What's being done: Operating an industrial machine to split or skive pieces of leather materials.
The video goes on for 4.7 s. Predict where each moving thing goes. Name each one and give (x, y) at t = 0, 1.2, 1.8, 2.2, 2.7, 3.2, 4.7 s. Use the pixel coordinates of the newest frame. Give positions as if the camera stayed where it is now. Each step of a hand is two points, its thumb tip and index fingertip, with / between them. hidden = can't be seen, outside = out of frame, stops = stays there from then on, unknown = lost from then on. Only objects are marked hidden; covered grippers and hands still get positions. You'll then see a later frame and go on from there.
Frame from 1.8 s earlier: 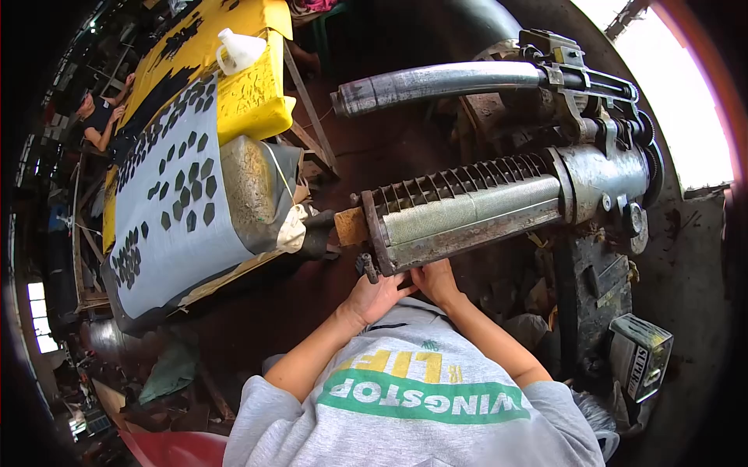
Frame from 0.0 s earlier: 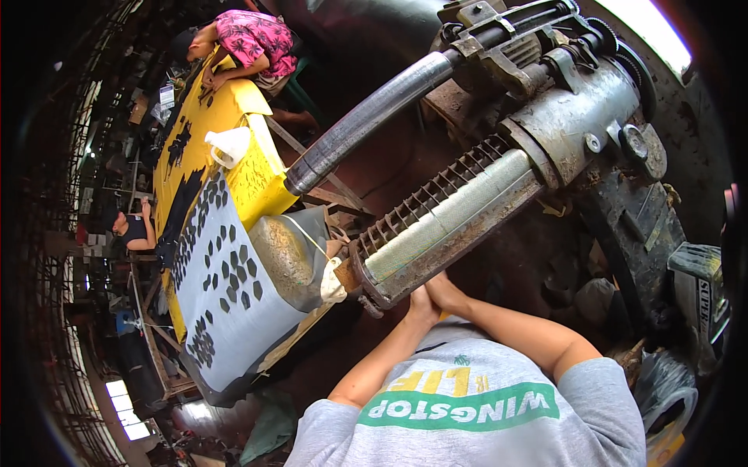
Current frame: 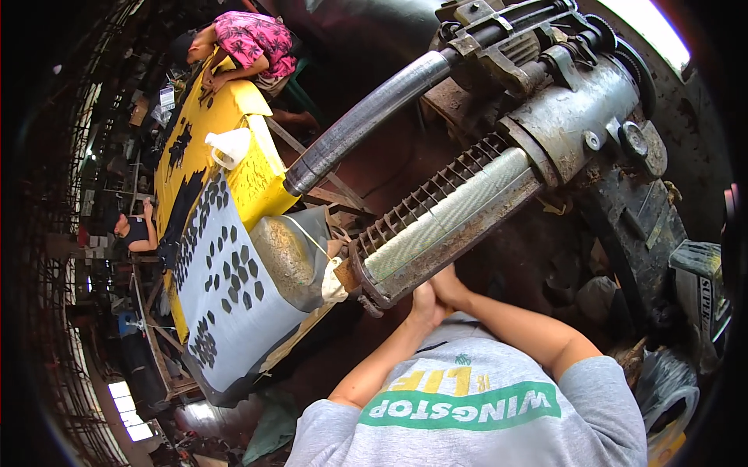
left hand: (417, 266)/(439, 260) (302, 253)/(311, 244) (337, 258)/(349, 250) (347, 262)/(358, 256) (342, 261)/(356, 253) (311, 260)/(343, 247) (331, 250)/(353, 246)
right hand: (421, 263)/(422, 256) (665, 245)/(675, 242) (659, 245)/(672, 245) stops

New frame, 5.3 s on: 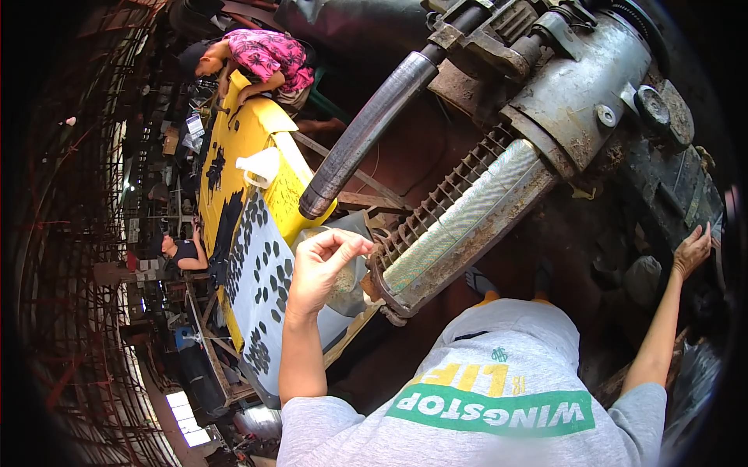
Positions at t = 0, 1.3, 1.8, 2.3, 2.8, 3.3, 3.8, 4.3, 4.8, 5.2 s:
left hand: (361, 242)/(366, 247) (304, 240)/(321, 244) (286, 253)/(315, 239) (294, 260)/(306, 280) (302, 262)/(311, 273) (350, 285)/(326, 267) (362, 291)/(340, 274) (310, 273)/(323, 263) (341, 271)/(325, 254) (341, 266)/(331, 253)

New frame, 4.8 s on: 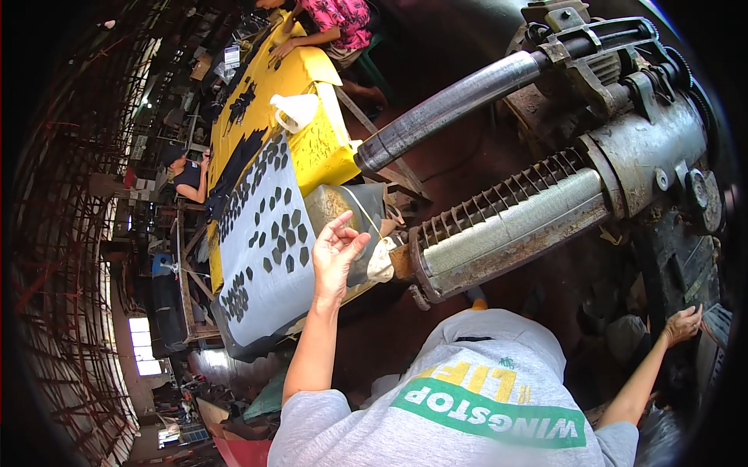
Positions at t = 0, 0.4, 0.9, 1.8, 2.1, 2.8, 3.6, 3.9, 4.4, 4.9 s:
left hand: (363, 237)/(349, 215) (369, 232)/(362, 215) (401, 222)/(404, 206) (419, 242)/(423, 232) (419, 245)/(422, 234) (423, 246)/(421, 237) (426, 239)/(420, 234) (427, 235)/(419, 228) (418, 235)/(421, 224) (410, 239)/(421, 235)

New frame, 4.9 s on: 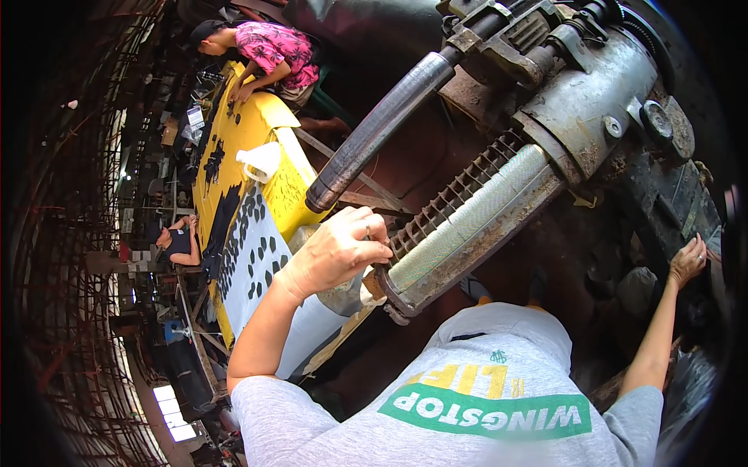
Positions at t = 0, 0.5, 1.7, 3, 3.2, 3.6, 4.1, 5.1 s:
left hand: (377, 262)/(385, 256) (383, 264)/(388, 255) (394, 265)/(391, 253) (393, 254)/(386, 247) (393, 254)/(385, 246) (382, 241)/(379, 242) (384, 261)/(387, 251) (390, 269)/(391, 260)

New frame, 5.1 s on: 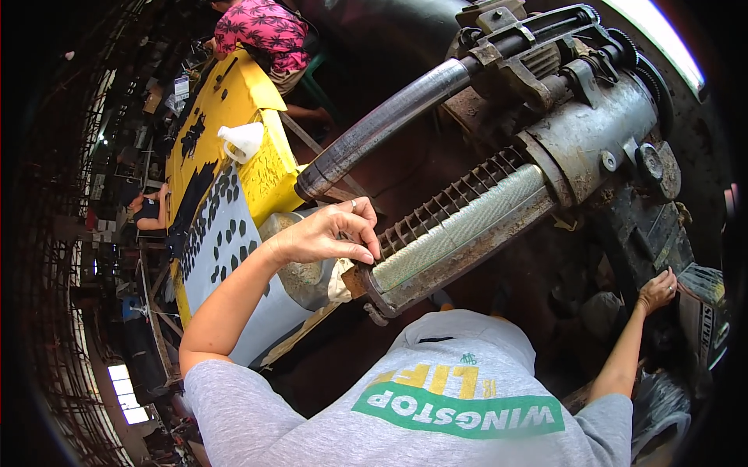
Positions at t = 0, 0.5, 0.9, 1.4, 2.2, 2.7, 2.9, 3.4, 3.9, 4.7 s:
left hand: (372, 267)/(374, 258) (372, 268)/(375, 257) (376, 258)/(373, 252) (377, 254)/(369, 249) (375, 255)/(367, 251) (375, 249)/(366, 246) (375, 250)/(370, 246) (379, 253)/(376, 248) (367, 259)/(366, 246) (364, 262)/(368, 257)

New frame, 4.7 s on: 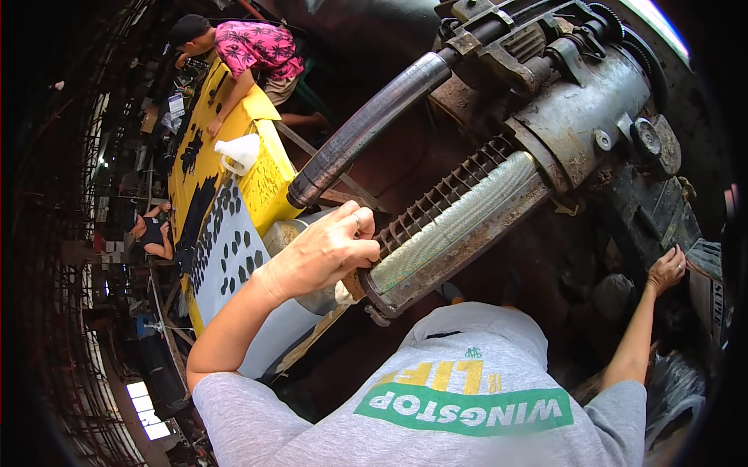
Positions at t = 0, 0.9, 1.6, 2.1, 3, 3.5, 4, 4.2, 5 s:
left hand: (362, 264)/(366, 259) (376, 270)/(373, 260) (376, 269)/(375, 262) (377, 272)/(376, 259) (363, 262)/(366, 248) (359, 270)/(364, 249) (358, 276)/(364, 258) stops

